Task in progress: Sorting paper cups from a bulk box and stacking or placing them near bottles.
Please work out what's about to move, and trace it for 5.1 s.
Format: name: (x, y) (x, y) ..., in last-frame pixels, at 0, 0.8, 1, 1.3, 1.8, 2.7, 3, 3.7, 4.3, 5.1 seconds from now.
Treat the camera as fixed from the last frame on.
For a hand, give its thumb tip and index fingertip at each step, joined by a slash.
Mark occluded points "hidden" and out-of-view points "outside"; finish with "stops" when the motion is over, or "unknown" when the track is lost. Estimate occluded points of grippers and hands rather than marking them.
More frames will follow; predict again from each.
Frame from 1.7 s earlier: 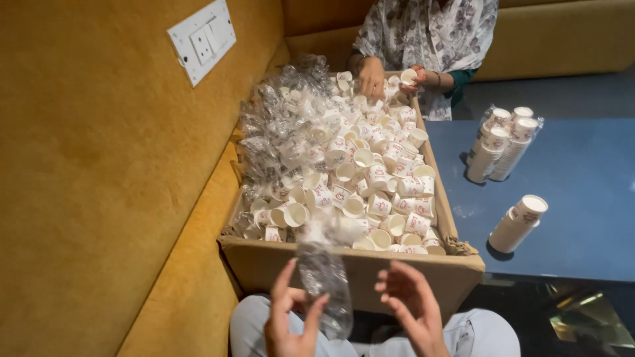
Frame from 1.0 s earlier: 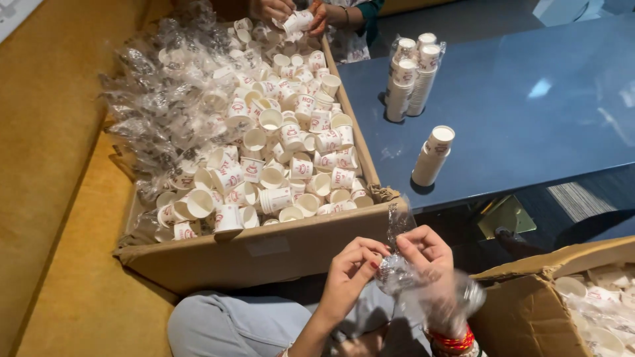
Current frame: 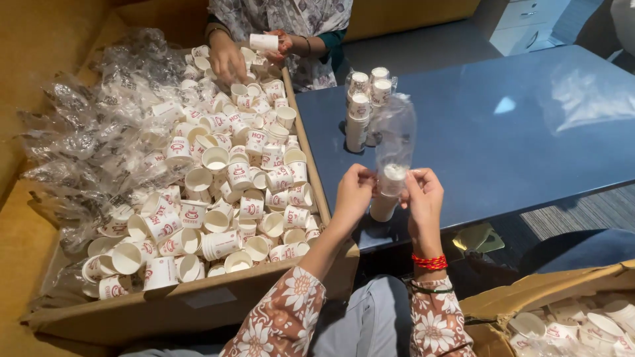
stack of white paper cups: (387, 193) (387, 193) (387, 193) (387, 193) (376, 187) outside (359, 347) outside outside outside
clear plastic sleeve: (395, 141) (398, 135) (374, 141) (389, 148) (376, 174) outside outside outside outside outside
left hand: (372, 176)/(373, 174) (367, 167)/(367, 158) (364, 173)/(364, 161) (364, 180)/(363, 169) (358, 191)/(358, 183) (381, 356)/(392, 310) outside/(363, 298) outside/(335, 302) outside/(342, 294) outside
right hand: (408, 172)/(408, 175) (401, 156)/(402, 158) (398, 160)/(400, 162) (397, 181)/(400, 187) (391, 200)/(391, 198) (432, 303)/(429, 298) (406, 351)/(414, 324) outside/(374, 344) (397, 344)/(388, 318) (396, 315)/(396, 293)

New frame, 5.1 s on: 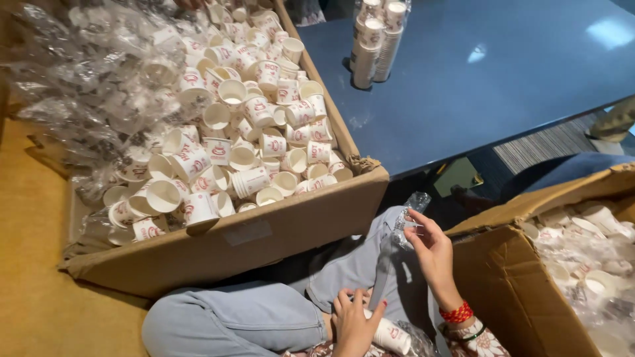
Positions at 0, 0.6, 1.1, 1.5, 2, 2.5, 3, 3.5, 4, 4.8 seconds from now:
stack of white paper cups: (385, 334) (364, 321) (353, 244) (361, 242) (380, 250) (364, 249) (357, 249) (358, 262) (350, 247) (360, 250)
clear plastic sleeve: (397, 337) (377, 324) (359, 249) (353, 255) (361, 267) (370, 279) (359, 284) (355, 294) hidden hidden
left hand: (384, 306)/(368, 299) (373, 330)/(361, 311) (375, 265)/(359, 231) (375, 250)/(356, 223) (392, 266)/(375, 235) (386, 262)/(343, 202) (377, 266)/(342, 210) (372, 250)/(349, 211) (368, 256)/(349, 212) (372, 260)/(361, 224)
right hand: (412, 231)/(411, 213) (315, 187)/(321, 176) (364, 279)/(358, 240) (368, 269)/(394, 220) (382, 261)/(392, 248) (390, 258)/(393, 228) (373, 255)/(376, 235) (374, 256)/(377, 250) (374, 262)/(373, 257) (373, 263)/(374, 256)

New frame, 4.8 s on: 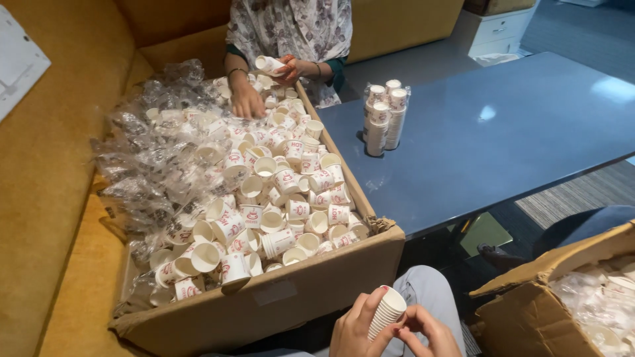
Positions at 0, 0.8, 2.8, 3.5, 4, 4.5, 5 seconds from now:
stack of white paper cups: (385, 314) (382, 316) (372, 350) (368, 347) (355, 347) (356, 341) (353, 321)
clear plastic sleeve: hidden hidden outside outside outside outside (354, 346)
left hand: (397, 324)/(383, 286) (390, 321)/(380, 284) (368, 315)/(362, 313) (364, 314)/(358, 311) (333, 316)/(328, 318) (343, 313)/(336, 312) (349, 323)/(346, 320)
right hand: (400, 329)/(401, 321) (395, 337)/(394, 329) (526, 312)/(513, 288) (590, 337)/(581, 320) (437, 285)/(434, 267) (366, 310)/(364, 311) (355, 341)/(343, 290)

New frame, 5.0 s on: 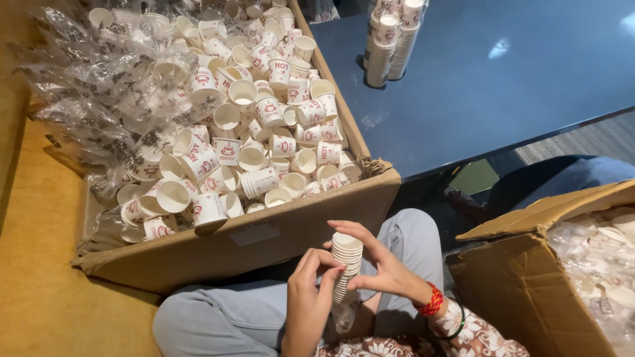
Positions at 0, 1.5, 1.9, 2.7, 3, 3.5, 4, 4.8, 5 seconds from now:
stack of white paper cups: (344, 268) (331, 263) (333, 277) (346, 283) (318, 304) (340, 268) (351, 262) (362, 295) (358, 288)
clear plastic sleeve: (343, 292) (342, 275) (345, 294) (359, 300) (318, 318) (349, 285) (364, 276) (370, 308) (366, 302)
left hand: (340, 269)/(337, 267) (310, 270)/(300, 270) (302, 271)/(295, 272) (326, 277)/(316, 281) (295, 261)/(292, 266) (321, 269)/(311, 271) (344, 274)/(336, 273) (346, 278)/(343, 274) (342, 277)/(336, 274)

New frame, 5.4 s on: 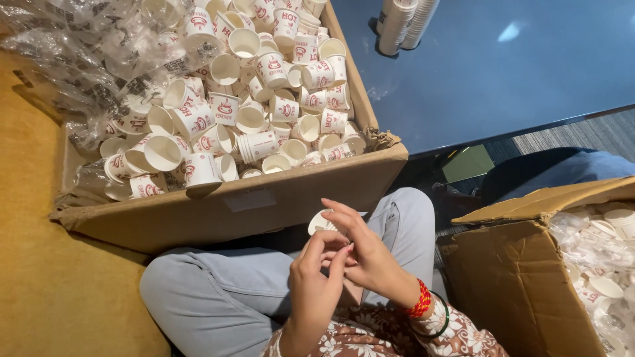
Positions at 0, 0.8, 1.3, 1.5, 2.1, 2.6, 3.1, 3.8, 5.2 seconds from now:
stack of white paper cups: (332, 238) (332, 251) (337, 231) (347, 218) (339, 231) (310, 238) (341, 237) (340, 257) (316, 271)
clear plastic sleeve: (347, 273) (337, 266) (348, 238) (363, 225) (328, 214) (290, 240) (346, 252) (349, 274) (324, 283)
left hand: (344, 249)/(340, 239) (325, 266)/(322, 259) (309, 234)/(310, 223) (316, 221)/(319, 211) (318, 219)/(317, 219) (329, 238)/(327, 239) (324, 238)/(324, 243) (318, 237)/(319, 240) (287, 246)/(295, 250)
right hand: (329, 262)/(325, 213) (339, 283)/(332, 227) (337, 245)/(339, 213) (343, 226)/(351, 197) (344, 246)/(350, 215) (338, 261)/(344, 247) (338, 259)/(346, 214) (330, 278)/(331, 241) (326, 264)/(327, 258)

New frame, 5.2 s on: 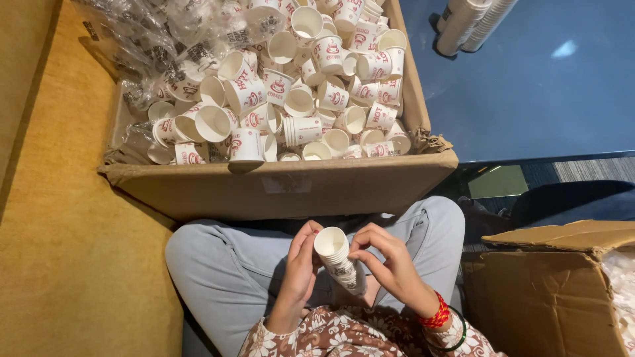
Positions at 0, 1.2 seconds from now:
stack of white paper cups: (340, 261) (354, 248)
clear plastic sleeve: (347, 275) (351, 259)
left hand: (313, 231)/(321, 237) (365, 264)/(347, 227)
right hand: (353, 256)/(355, 251) (372, 257)/(376, 245)

